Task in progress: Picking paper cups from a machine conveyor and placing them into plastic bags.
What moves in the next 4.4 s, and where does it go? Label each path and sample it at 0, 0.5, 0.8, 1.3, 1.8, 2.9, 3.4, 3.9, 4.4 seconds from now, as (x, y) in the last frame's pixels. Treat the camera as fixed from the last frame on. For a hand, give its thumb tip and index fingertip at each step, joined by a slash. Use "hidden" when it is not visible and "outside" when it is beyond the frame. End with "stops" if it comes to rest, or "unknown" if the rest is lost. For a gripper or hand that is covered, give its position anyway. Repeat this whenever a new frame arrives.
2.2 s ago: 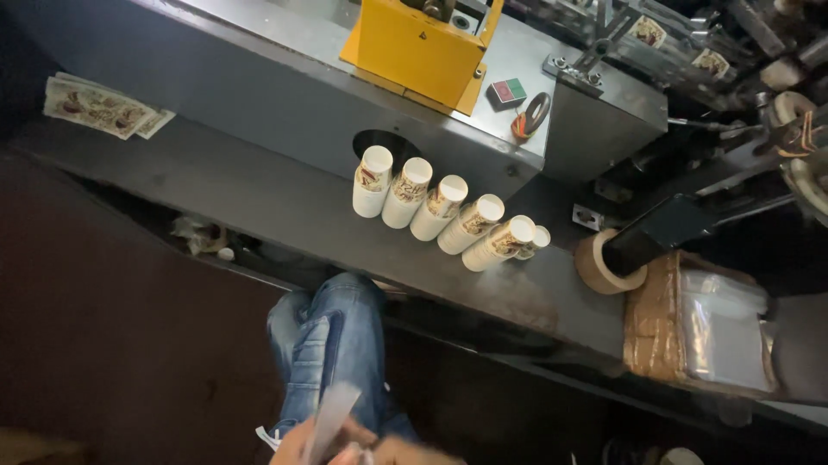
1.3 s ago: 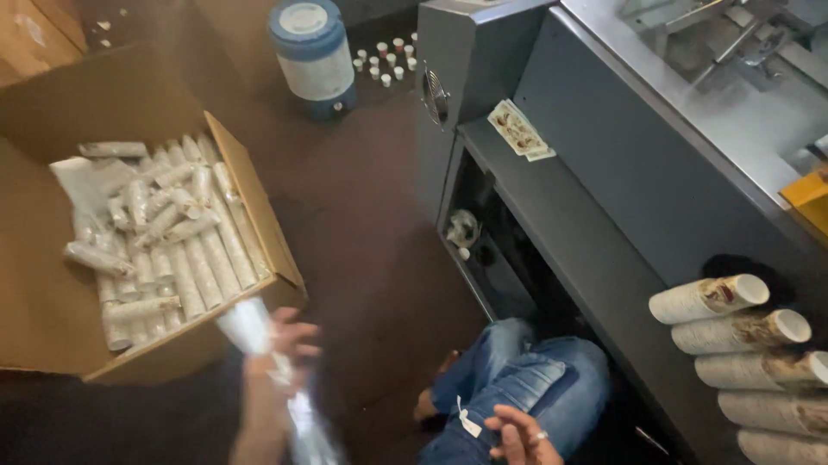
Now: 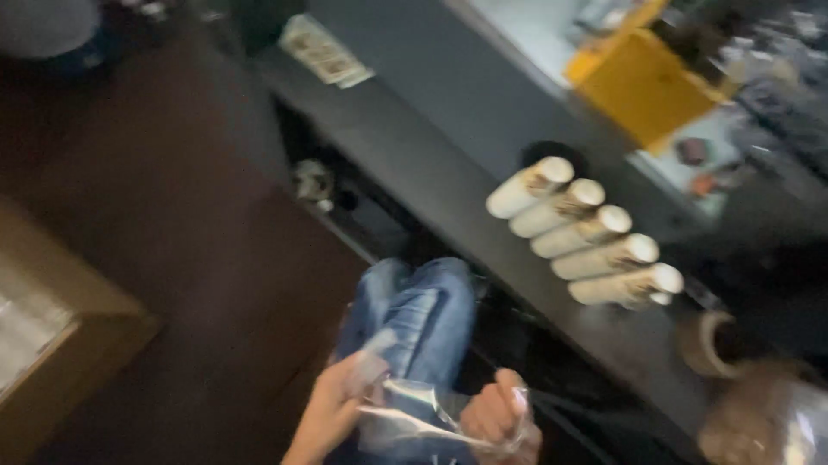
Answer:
bundle of clear plastic bags: (370, 364) (365, 367) (413, 378) (521, 340) (529, 356) hidden hidden (356, 381) (363, 386)
clear plastic bag: (433, 413) (349, 374) (370, 368) (515, 399) (630, 317) hidden hidden hidden hidden
stack of printed paper cups: (625, 285) (625, 285) (625, 285) (625, 285) (601, 321) hidden hidden hidden hidden
left hand: (370, 389)/(384, 377) (399, 397)/(402, 386) (428, 406)/(429, 399) (552, 378)/(543, 383) (561, 321)/(562, 322) unknown
right hand: (472, 377)/(465, 393) (449, 367)/(435, 373) (460, 405)/(453, 415) (586, 382)/(585, 390) (596, 315)/(607, 305) (400, 410)/(388, 364) (373, 399)/(376, 363) (378, 400)/(385, 375) (382, 401)/(392, 377)

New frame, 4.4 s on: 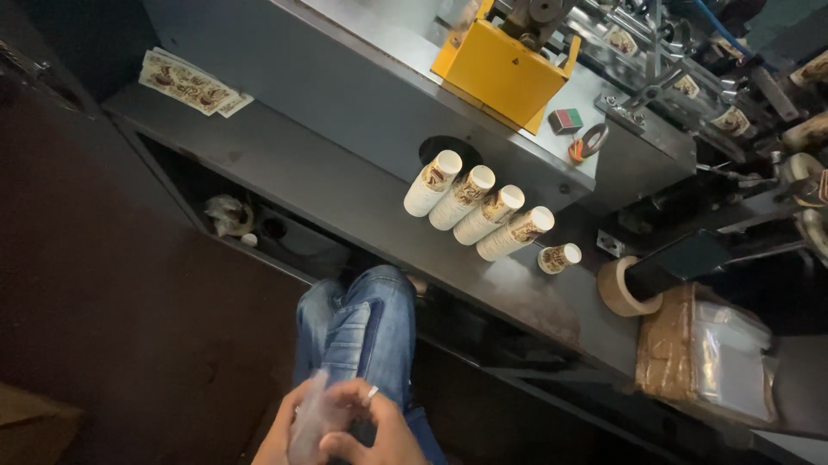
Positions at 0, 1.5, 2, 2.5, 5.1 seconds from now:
bundle of clear plastic bags: (310, 420) (281, 394) (301, 395) (412, 396) hidden
clear plastic bag: hidden (240, 390) (313, 440) (394, 445) hidden
left hand: (329, 434)/(316, 377) (319, 417)/(324, 403) (365, 453)/(362, 458) (423, 428)/(411, 441) unknown
right hand: (321, 435)/(335, 403) (342, 415)/(341, 402) (376, 414)/(373, 428) (448, 451)/(448, 450) (329, 436)/(323, 412)

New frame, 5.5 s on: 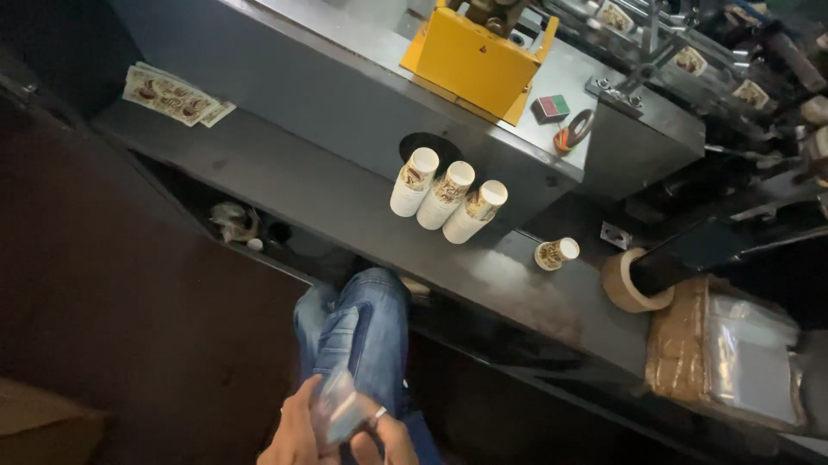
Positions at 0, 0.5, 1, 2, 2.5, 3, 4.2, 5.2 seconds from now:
bundle of clear plastic bags: (334, 411) (337, 417) (303, 413) (295, 403) (379, 433) (429, 269) (331, 426) hidden
clear plastic bag: hidden hidden (341, 410) (339, 444) (408, 371) (486, 288) (362, 428) hidden
stack of printed paper cups: (475, 212) (475, 212) (475, 212) (475, 212) (475, 212) (475, 212) (357, 449) hidden
left hand: (317, 410)/(316, 381) (341, 438)/(339, 399) (327, 420)/(327, 420) (324, 438)/(334, 435) (364, 450)/(368, 431) (468, 262)/(476, 255) (350, 450)/(359, 432) (202, 457)/(225, 435)
right hand: (355, 436)/(365, 402) (338, 422)/(342, 407) (347, 402)/(350, 417) (369, 402)/(356, 421) outside/(376, 450) (510, 236)/(512, 227) (381, 409)/(373, 412) (283, 457)/(296, 431)

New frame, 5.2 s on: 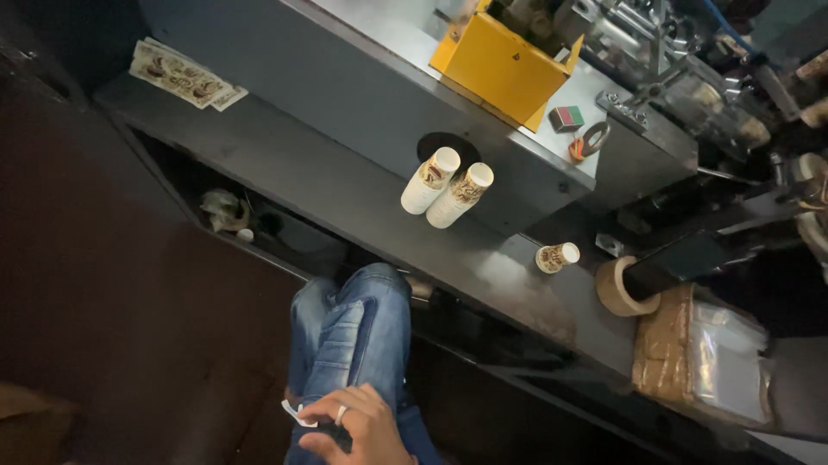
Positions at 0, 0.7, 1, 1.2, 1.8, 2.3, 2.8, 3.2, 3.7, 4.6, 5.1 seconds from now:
bundle of clear plastic bags: hidden (401, 369) (402, 361) (395, 356) (392, 354) (269, 290) (413, 404) (404, 399) (399, 386) stops
long stack of printed paper cups: hidden outside outside outside outside (332, 404) (498, 365) (460, 354) (449, 351) (419, 371) (422, 374)
left hand: (186, 456)/(211, 433) (416, 357)/(431, 358) (418, 353)/(432, 355) (409, 356)/(421, 357) (403, 356)/(416, 355) (308, 312)/(329, 283) (437, 423)/(450, 372) (423, 412)/(438, 346) (415, 402)/(440, 350) (408, 387)/(428, 339) (411, 388)/(439, 364)
right hand: (298, 444)/(307, 420) (738, 307)/(734, 304) outside outside outside (440, 425)/(424, 394) (559, 305)/(554, 278) (484, 318)/(467, 307) (477, 323)/(467, 309) (476, 305)/(471, 279) (528, 243)/(559, 212)

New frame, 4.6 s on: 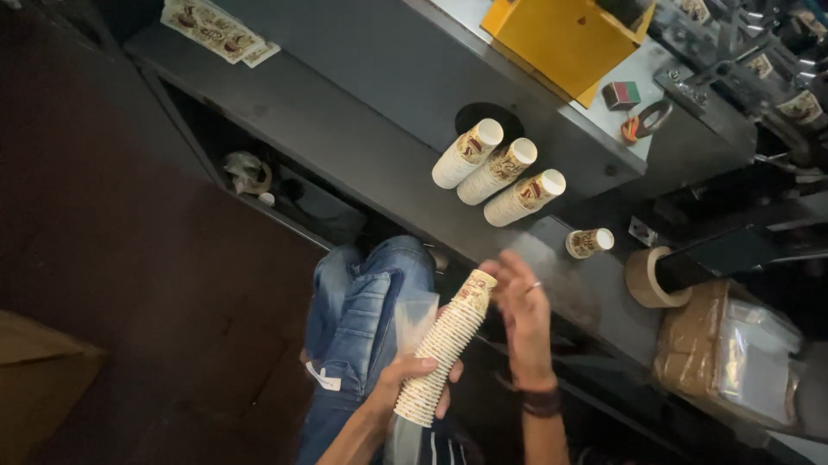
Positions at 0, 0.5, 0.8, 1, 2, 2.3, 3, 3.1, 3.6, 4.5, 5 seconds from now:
bundle of clear plastic bags: (411, 362) (415, 363) (411, 361) (410, 361) (414, 366) (417, 366) (420, 377) stops
long stack of printed paper cups: (444, 346) (445, 349) (439, 351) (440, 350) (449, 358) (494, 315) (583, 274) (580, 248) (546, 224) stops
left hand: (430, 361)/(451, 314) (432, 362)/(461, 340) (426, 360)/(455, 345) (428, 361)/(455, 329) (438, 369)/(459, 321) (436, 343)/(465, 336) (440, 340)/(456, 338) (440, 343)/(457, 336) (443, 348)/(462, 335) (440, 344)/(461, 342) (431, 338)/(457, 327)
right hand: (505, 283)/(501, 255) (575, 221)/(613, 189) (498, 208)/(539, 188) (494, 213)/(523, 202) (493, 304)/(485, 269) (526, 302)/(547, 264) (519, 296)/(543, 265) (527, 269)/(561, 244) (521, 268)/(549, 246) (507, 239)/(543, 231) (503, 321)/(499, 289)

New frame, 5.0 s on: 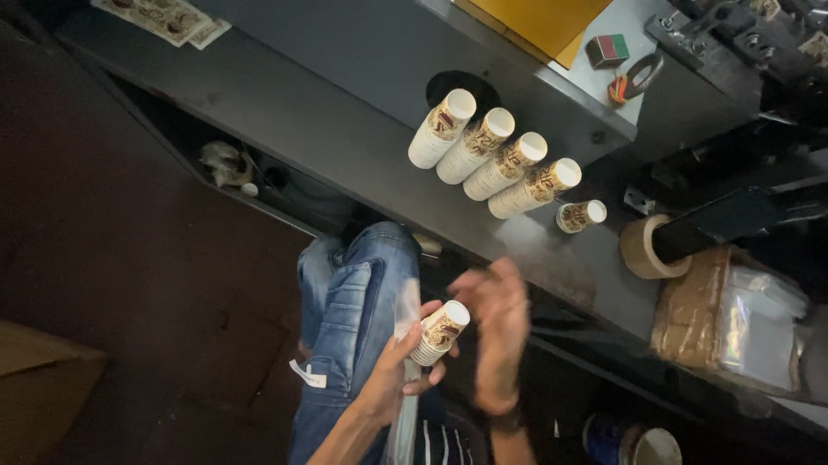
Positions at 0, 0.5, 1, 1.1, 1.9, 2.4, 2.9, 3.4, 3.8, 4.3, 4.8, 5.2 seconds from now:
bundle of clear plastic bags: (406, 362) (405, 363) (408, 362) (408, 362) (407, 360) (409, 361) (413, 362) (412, 362) (412, 362) (410, 360) (414, 349) (412, 346)
long stack of printed paper cups: (534, 190) (534, 190) (534, 190) (534, 190) (532, 217) (522, 235) stops
short stack of printed paper cups: (439, 332) (635, 217) (589, 209) stops
short stack of printed paper cups: hidden hidden hidden hidden hidden (609, 240) (549, 244) (544, 248) (613, 240) hidden hidden hidden
left hand: (415, 321)/(444, 307) (417, 324)/(442, 309) (424, 330)/(443, 314) (424, 329)/(443, 315) (424, 329)/(444, 318) (427, 330)/(448, 323) (432, 330)/(450, 323) (430, 332)/(449, 326) (428, 332)/(447, 326) (428, 334)/(446, 327) (453, 362)/(445, 318) (457, 365)/(432, 306)
right hand: (489, 299)/(486, 266) (592, 212)/(641, 202) (524, 253)/(602, 240) (504, 275)/(569, 249) (524, 219)/(547, 204) (570, 241)/(606, 222) (513, 254)/(551, 249) (524, 248)/(568, 227) (575, 241)/(621, 217) (488, 267)/(545, 241) (430, 337)/(436, 314) (421, 341)/(439, 306)

